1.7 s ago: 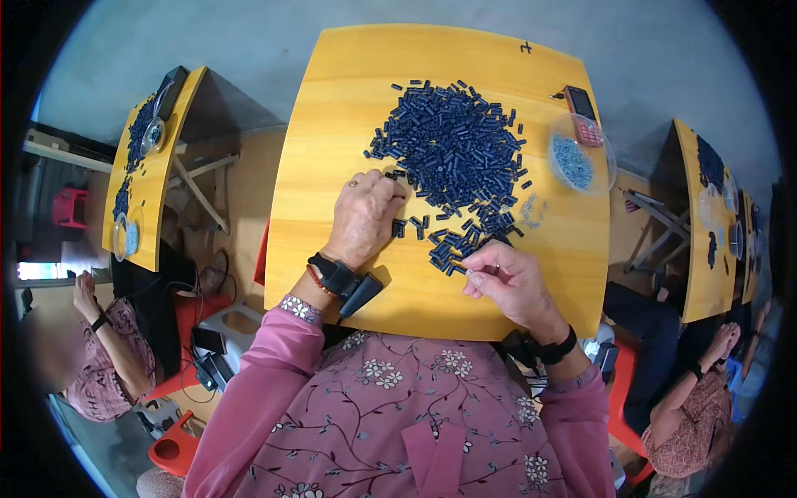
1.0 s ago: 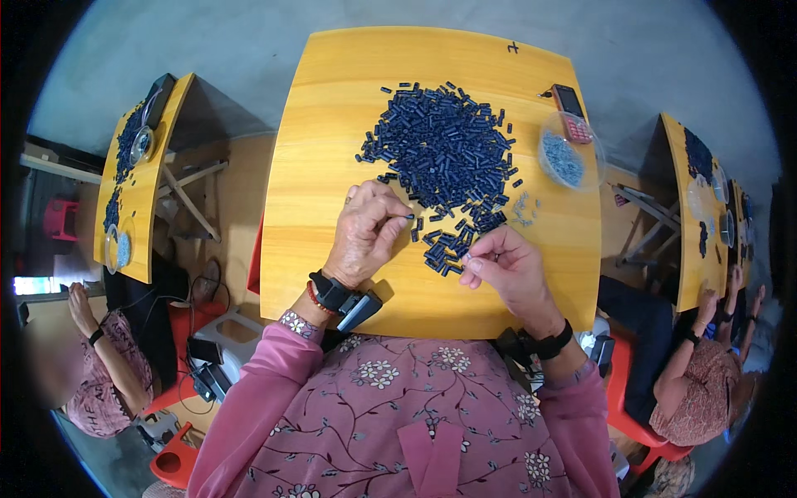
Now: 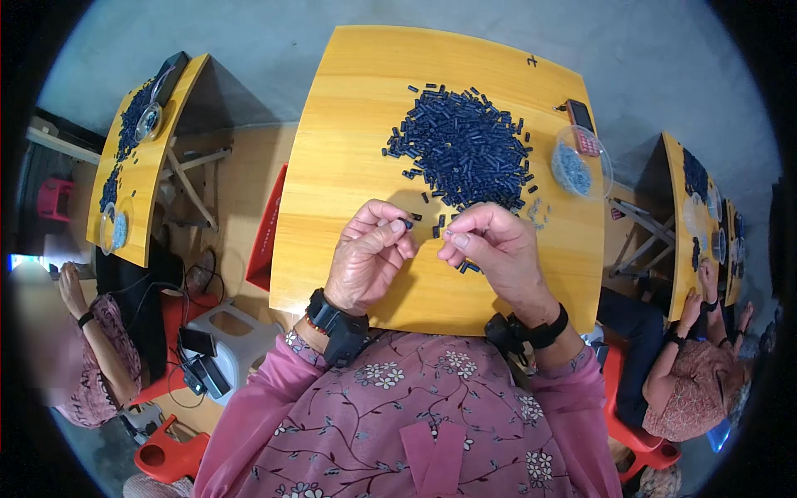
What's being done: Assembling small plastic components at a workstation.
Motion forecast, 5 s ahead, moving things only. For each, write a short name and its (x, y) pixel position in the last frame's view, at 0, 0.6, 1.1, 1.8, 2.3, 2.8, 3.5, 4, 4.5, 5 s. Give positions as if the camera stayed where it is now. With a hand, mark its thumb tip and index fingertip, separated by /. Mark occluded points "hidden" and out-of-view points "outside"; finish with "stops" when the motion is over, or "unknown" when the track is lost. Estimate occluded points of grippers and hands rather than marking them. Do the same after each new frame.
dark blue plastic sleeve: (408, 224) (410, 225) (416, 229) (420, 237) (417, 237) (415, 238) (403, 238) (397, 239) (400, 239) (409, 245)
small spring pin: (447, 233) (415, 236) (427, 238) (424, 239) (422, 239) (420, 239) hidden hidden hidden hidden
dark blue plastic cap: (425, 197) (425, 197) (425, 197) (425, 197) (425, 197) (425, 197) (425, 197) (426, 199) (425, 207) (426, 237)
left hand: (392, 224)/(395, 217) (402, 229)/(406, 217) (414, 232)/(419, 224) (416, 242)/(412, 237) (419, 244)/(416, 241) (409, 239)/(409, 239) (413, 262)/(410, 262) (393, 237)/(398, 231) (399, 242)/(401, 231) (408, 247)/(409, 239)
right hand: (457, 237)/(453, 231) (424, 237)/(418, 234) (439, 237)/(436, 230) (435, 234)/(434, 228) (436, 240)/(431, 234) (431, 240)/(426, 228) (427, 271)/(421, 263) (435, 198)/(434, 193) (431, 210)/(432, 203) (435, 235)/(426, 230)

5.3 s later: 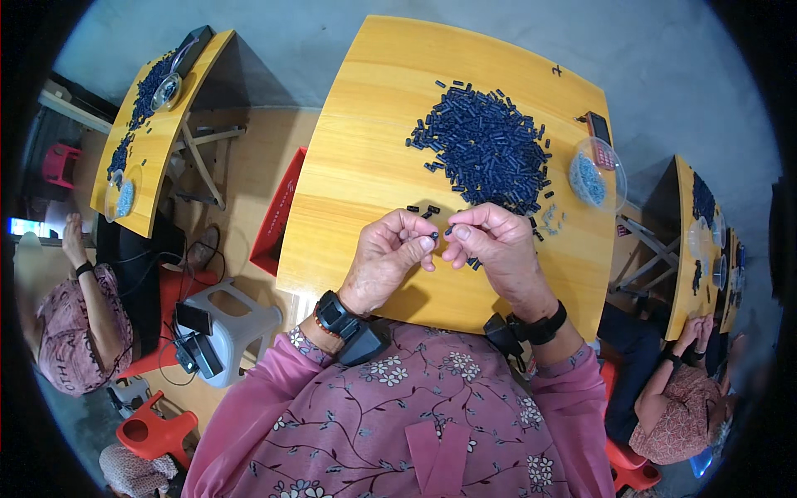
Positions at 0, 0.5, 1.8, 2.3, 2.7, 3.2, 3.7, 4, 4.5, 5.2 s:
dark blue plastic sleeve: (433, 235) (436, 237) (429, 235) (440, 234) (437, 239) (439, 241) (438, 233) (446, 238) (444, 258) hidden
dark blue plastic cap: (448, 230) (442, 233) (431, 232) (443, 231) (441, 234) (441, 239) (441, 228) (449, 235) hidden hidden
left hand: (431, 239)/(432, 231) (433, 239)/(437, 234) (426, 237)/(428, 235) (429, 232)/(437, 233) (426, 239)/(432, 239) (433, 242)/(435, 243) (427, 233)/(434, 235) (434, 238)/(440, 239) (436, 257)/(441, 262) (430, 259)/(434, 261)
right hand: (458, 228)/(451, 223) (452, 229)/(448, 225) (440, 248)/(434, 230) (439, 249)/(443, 222) (438, 254)/(442, 225) (449, 236)/(445, 238) (443, 256)/(448, 218) (440, 256)/(449, 232) (431, 282)/(450, 264) (428, 281)/(439, 254)

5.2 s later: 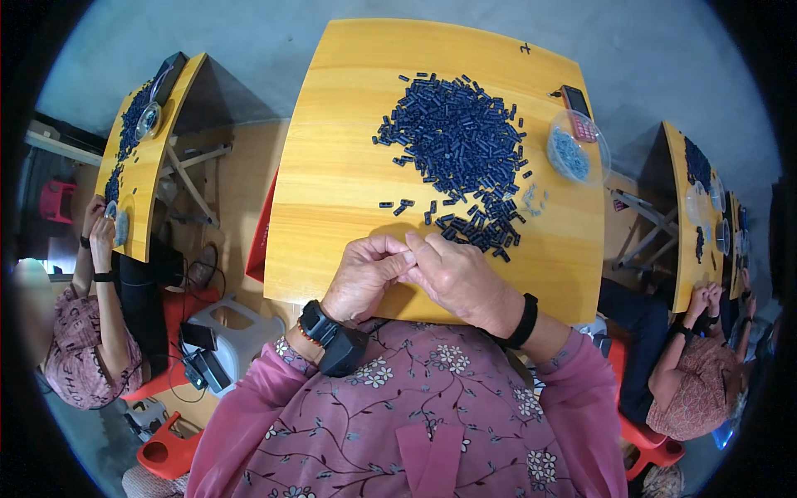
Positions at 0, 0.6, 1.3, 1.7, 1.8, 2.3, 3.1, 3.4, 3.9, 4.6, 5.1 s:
dark blue plastic sleeve: (386, 204) (386, 204) (386, 204) (386, 204) (386, 204) (387, 203) (373, 194) (370, 210) (389, 220) (389, 256) (390, 287)
small spring pin: hidden hidden hidden hidden hidden hidden hidden (533, 190) (535, 188) (441, 251) (432, 279)
left hand: (408, 252)/(412, 254) (276, 232)/(275, 229) (232, 244)/(230, 241) (262, 218)/(255, 207) (300, 212)/(295, 200) (377, 205)/(380, 193) (370, 199)/(368, 192) (373, 216)/(367, 207) (391, 225)/(385, 218) (421, 252)/(427, 247) (428, 286)/(421, 281)
right hand: (409, 275)/(416, 247) (481, 272)/(480, 258) (543, 198)/(542, 192) (533, 197)/(533, 197) (531, 196)/(532, 197) (538, 197)/(542, 195) (541, 194)/(540, 188) (539, 195)/(535, 190) (540, 191)/(537, 186) (452, 250)/(445, 242) (442, 279)/(437, 273)

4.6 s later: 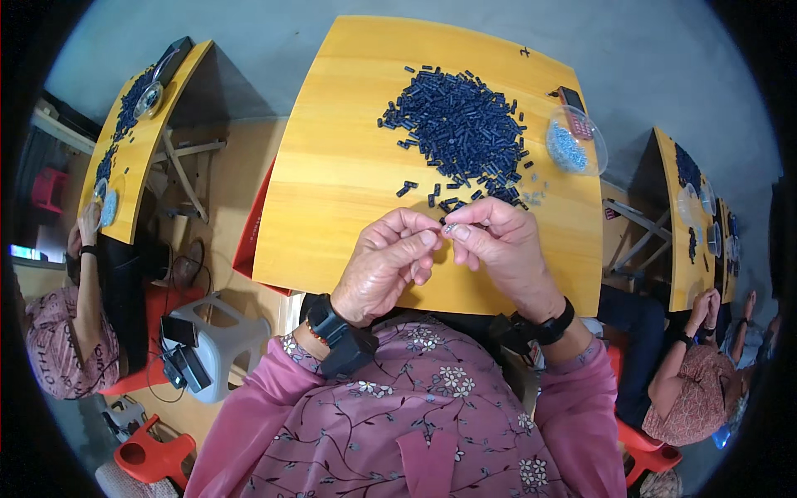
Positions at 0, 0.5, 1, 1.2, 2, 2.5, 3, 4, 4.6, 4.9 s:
dark blue plastic sleeve: (391, 235) (392, 265) hidden hidden hidden hidden hidden hidden hidden (415, 254)
small spring pin: (446, 229) (437, 256) (445, 281) hidden hidden hidden hidden hidden hidden hidden
left hand: (425, 230)/(431, 226) (434, 263)/(426, 259) (437, 284)/(434, 283) (423, 276)/(425, 281) (397, 253)/(397, 259) (398, 252)/(398, 259) (423, 283)/(430, 289) (404, 273)/(406, 235) (403, 272)/(395, 216) (404, 266)/(402, 229)
right hand: (457, 229)/(450, 220) (448, 256)/(443, 250) (458, 287)/(456, 282) (480, 280)/(476, 274) (551, 195)/(551, 200) (535, 176)/(534, 179) (446, 292)/(440, 277) (467, 270)/(465, 259) (410, 279)/(400, 270) (419, 265)/(412, 255)

